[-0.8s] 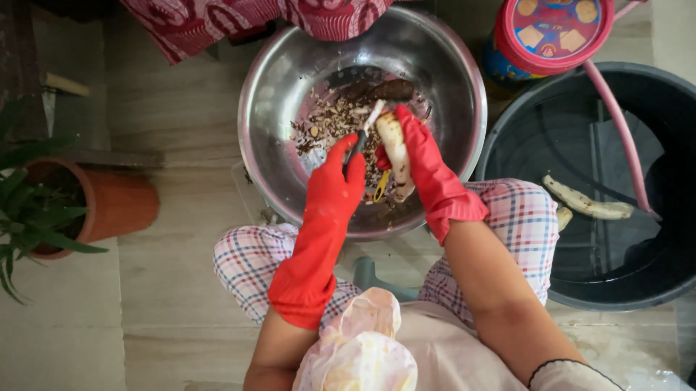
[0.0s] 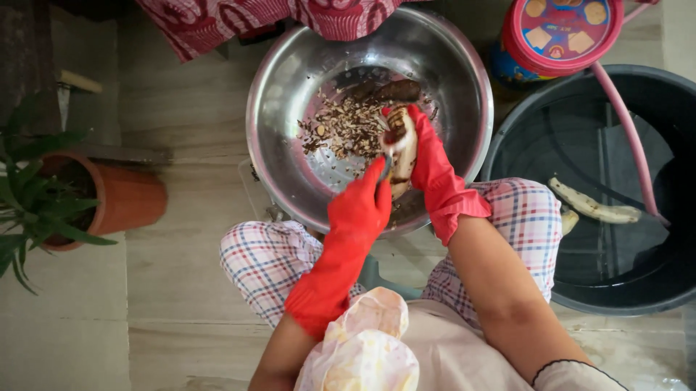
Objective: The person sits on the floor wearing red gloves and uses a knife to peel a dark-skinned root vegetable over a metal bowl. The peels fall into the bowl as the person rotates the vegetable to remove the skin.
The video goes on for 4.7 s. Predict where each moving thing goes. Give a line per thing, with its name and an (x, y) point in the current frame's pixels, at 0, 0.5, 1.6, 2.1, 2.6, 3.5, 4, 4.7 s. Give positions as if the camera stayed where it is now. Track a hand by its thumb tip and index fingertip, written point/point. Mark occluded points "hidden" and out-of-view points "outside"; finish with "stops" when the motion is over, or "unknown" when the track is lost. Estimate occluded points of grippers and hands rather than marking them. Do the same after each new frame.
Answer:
black-handled knife: (390, 153) (388, 142) (390, 126) (387, 126) (377, 118) (359, 60) (370, 66) (372, 79)
partly peeled root vegetable: (403, 150) (404, 154) (403, 137) (405, 127) (402, 124) (401, 90) (404, 64) (406, 67)
left hand: (385, 182)/(383, 158) (386, 171)/(384, 149) (387, 149)/(382, 128) (384, 154)/(381, 131) (376, 148)/(372, 126) (353, 98)/(350, 65) (373, 104)/(372, 76) (365, 102)/(366, 78)
right hand: (393, 100)/(388, 108) (395, 112)/(398, 108) (413, 116)/(401, 106) (380, 139)/(396, 104) (378, 147)/(394, 107) (364, 103)/(401, 60) (383, 95)/(410, 59) (384, 91)/(411, 44)

